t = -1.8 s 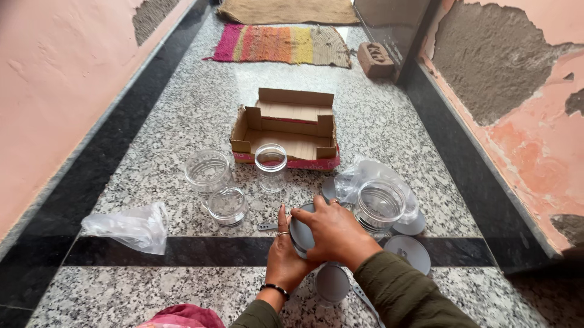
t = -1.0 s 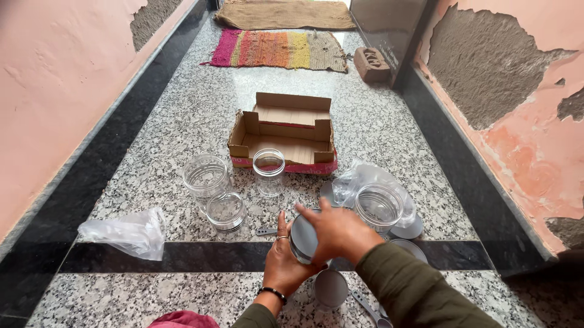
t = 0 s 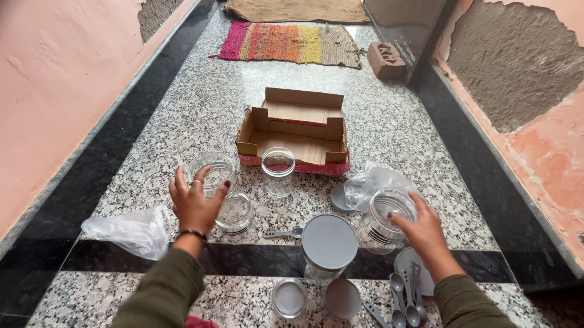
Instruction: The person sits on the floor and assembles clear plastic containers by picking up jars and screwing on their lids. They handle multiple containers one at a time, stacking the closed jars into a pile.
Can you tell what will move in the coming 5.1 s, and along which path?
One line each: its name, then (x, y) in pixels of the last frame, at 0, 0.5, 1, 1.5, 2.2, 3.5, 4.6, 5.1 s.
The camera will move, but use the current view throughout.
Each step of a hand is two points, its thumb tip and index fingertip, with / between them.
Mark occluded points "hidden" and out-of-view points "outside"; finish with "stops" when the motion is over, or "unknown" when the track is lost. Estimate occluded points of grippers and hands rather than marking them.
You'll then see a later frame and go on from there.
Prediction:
large clear plastic jar: (213, 179) (257, 189) (257, 207) stops
large clear plastic jar: (388, 219) (353, 208) (350, 203) stops
medium clear plastic jar: (278, 170) (278, 170) (281, 166) (296, 187) stops
small clear plastic jar: (289, 299) (289, 299) (289, 299) (289, 299) (288, 302) (423, 228) (520, 219) (518, 221)
small clear jar with gray lid: (341, 299) (341, 299) (341, 299) (339, 298) (343, 287) stops
left hand: (227, 186)/(209, 172) (264, 200)/(251, 204) (298, 187)/(293, 175) (301, 206)/(302, 205) outside/(286, 275) (316, 300)/(293, 262) (429, 249)/(432, 240) (392, 224)/(386, 224)
right hand: (389, 216)/(411, 189) (357, 219)/(369, 185) (363, 281)/(372, 254) (342, 325)/(336, 281) (345, 306)/(356, 258) (408, 255)/(430, 218) (500, 237)/(525, 215) (501, 236)/(525, 211)

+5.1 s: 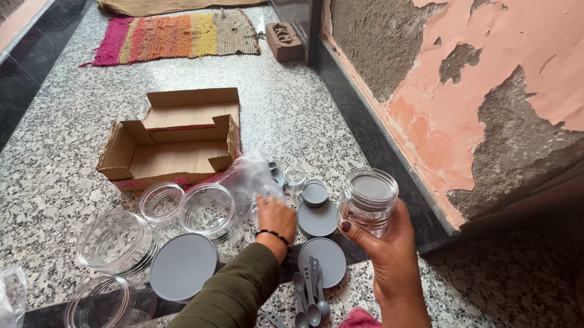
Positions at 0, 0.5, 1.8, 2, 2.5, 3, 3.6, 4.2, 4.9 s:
small clear plastic jar: (368, 201) (366, 205) (334, 214) (331, 215) (275, 255) (255, 278) (198, 296) (179, 320) (171, 316)
small gray lid: (315, 193) hidden hidden (283, 267) (242, 266) (209, 284) (114, 320) outside outside
tiny clear plastic jar: (295, 179) hidden (251, 255) hidden hidden hidden hidden (229, 285) (229, 285)
crumpled clear plastic bag: (251, 182) (256, 211) stops
left hand: (288, 219)/(285, 219) (334, 205)/(332, 176) (281, 281)/(290, 262) (287, 272)/(284, 234) (229, 236)/(245, 211) (210, 247)/(231, 223) (124, 275)/(159, 243) (111, 301)/(152, 266) (97, 304)/(133, 270)
right hand: (343, 226)/(367, 193) (343, 223)/(365, 191) (315, 245)/(338, 206) (314, 250)/(334, 207) (256, 293)/(276, 233) (224, 313)/(259, 260) outside/(222, 267) (203, 324)/(177, 299) outside/(197, 282)

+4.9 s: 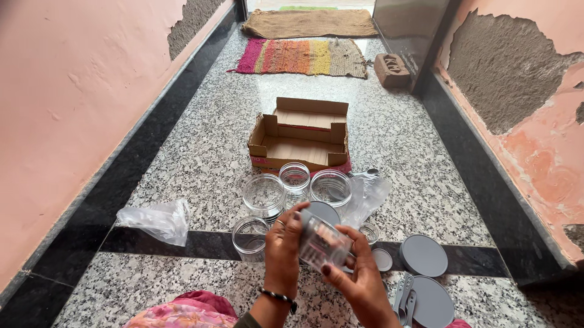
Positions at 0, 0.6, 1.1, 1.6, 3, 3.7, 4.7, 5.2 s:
small clear plastic jar: (325, 245) (331, 256) (326, 246) (300, 269) hidden (287, 264) stops
small gray lid: (304, 231) (314, 238) (312, 233) (298, 268) hidden (287, 260) stops
tiny clear plastic jar: (369, 234) (369, 234) (369, 234) (369, 234) hidden (336, 250) (318, 256) (316, 254)
tiny gray lid: (381, 260) (381, 260) (381, 260) (381, 260) (371, 236) (369, 245) (342, 261) (339, 255)
left hand: (297, 216)/(308, 206) (315, 223)/(320, 211) (310, 220)/(312, 207) (310, 283)/(296, 242) (296, 243)/(323, 216) (337, 261)/(323, 235) (318, 267)/(311, 237) (312, 263)/(308, 237)
right hand: (334, 262)/(341, 229) (355, 239)/(330, 246) (348, 240)/(330, 232) (388, 238)/(392, 232) (367, 243)/(367, 222) (358, 251)/(353, 228) (342, 274)/(331, 233) (347, 252)/(339, 230)

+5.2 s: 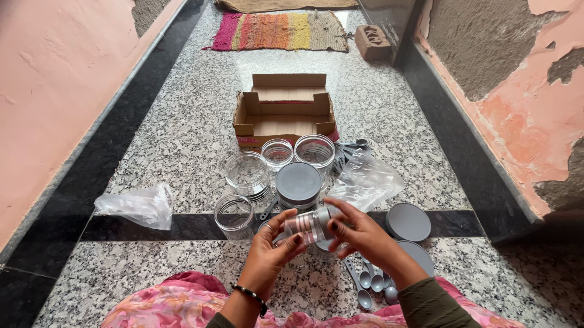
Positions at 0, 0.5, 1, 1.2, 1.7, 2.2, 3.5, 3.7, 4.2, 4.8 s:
tiny clear plastic jar: (304, 227) (307, 230) (304, 229) (308, 233) (308, 233) (307, 227) (255, 215) (226, 211) (231, 210) (236, 217)
tiny gray lid: (325, 222) (330, 226) (325, 225) (330, 230) (329, 231) (327, 224) (255, 198) (219, 198) (230, 199) (235, 211)
left hand: (301, 237)/(296, 212) (306, 235)/(300, 212) (300, 236)/(297, 214) (307, 240)/(303, 216) (307, 239)/(302, 218) (307, 242)/(300, 215) (274, 225)/(244, 185) (239, 208)/(213, 190) (240, 215)/(224, 193) (244, 219)/(233, 210)
right hand: (335, 223)/(327, 203) (337, 212)/(327, 219) (330, 236)/(325, 205) (327, 228)/(322, 216) (329, 236)/(324, 216) (330, 223)/(327, 209) (311, 229)/(311, 207) (321, 221)/(322, 202) (335, 217)/(334, 203) (343, 218)/(343, 206)

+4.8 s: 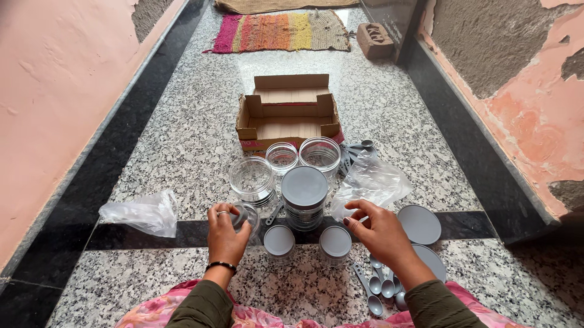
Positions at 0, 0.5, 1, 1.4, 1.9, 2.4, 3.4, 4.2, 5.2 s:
medium clear plastic jar: (245, 223) (245, 223) (245, 223) (245, 223) (237, 222) (239, 223) (243, 222) (236, 222) (253, 212)
tiny clear plastic jar: (237, 220) hidden hidden hidden (249, 224) stops
tiny gray lid: (236, 215) hidden hidden hidden (249, 222) stops
large gray lid: (428, 264) (428, 264) (428, 264) (428, 264) (405, 264) (394, 253) (388, 245) (358, 212) (362, 180)
left hand: (245, 223)/(234, 214) (251, 221)/(244, 217) (266, 237)/(256, 224) (261, 234)/(252, 220) (256, 233)/(240, 208) (259, 234)/(234, 204) (256, 235)/(231, 207) (252, 235)/(224, 206) (261, 195)/(247, 181)
right hand: (346, 221)/(346, 209) (350, 217)/(350, 206) (406, 210)/(406, 202) (416, 248)/(419, 228) (408, 287)/(411, 230) (402, 267)/(411, 224) (373, 241)/(400, 222) (357, 208)/(374, 191) (364, 194)/(363, 179)

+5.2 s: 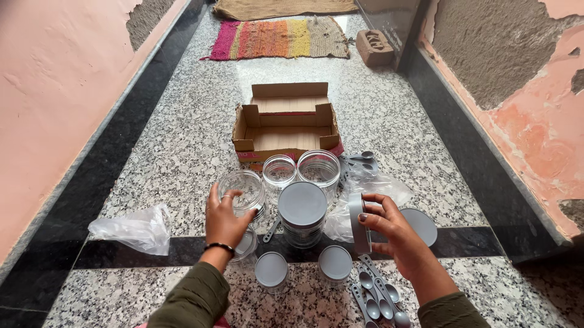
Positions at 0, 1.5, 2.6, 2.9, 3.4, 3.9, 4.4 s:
medium clear plastic jar: (279, 174) (279, 174) (260, 134) (311, 136) (317, 171) (311, 143) (302, 167)
large gray lid: (360, 224) (374, 228) (374, 220) (375, 219) (377, 219) (379, 238) (378, 242)
left hand: (255, 212)/(241, 197) (224, 218)/(215, 201) (248, 145)/(248, 142) (295, 149)/(293, 146) (307, 180)/(307, 178) (305, 159)/(301, 156) (308, 179)/(289, 157)
right hand: (364, 217)/(363, 198) (363, 233)/(374, 201) (364, 231)/(375, 192) (365, 231)/(376, 192) (367, 231)/(377, 191) (366, 253)/(373, 219) (355, 208)/(363, 200)

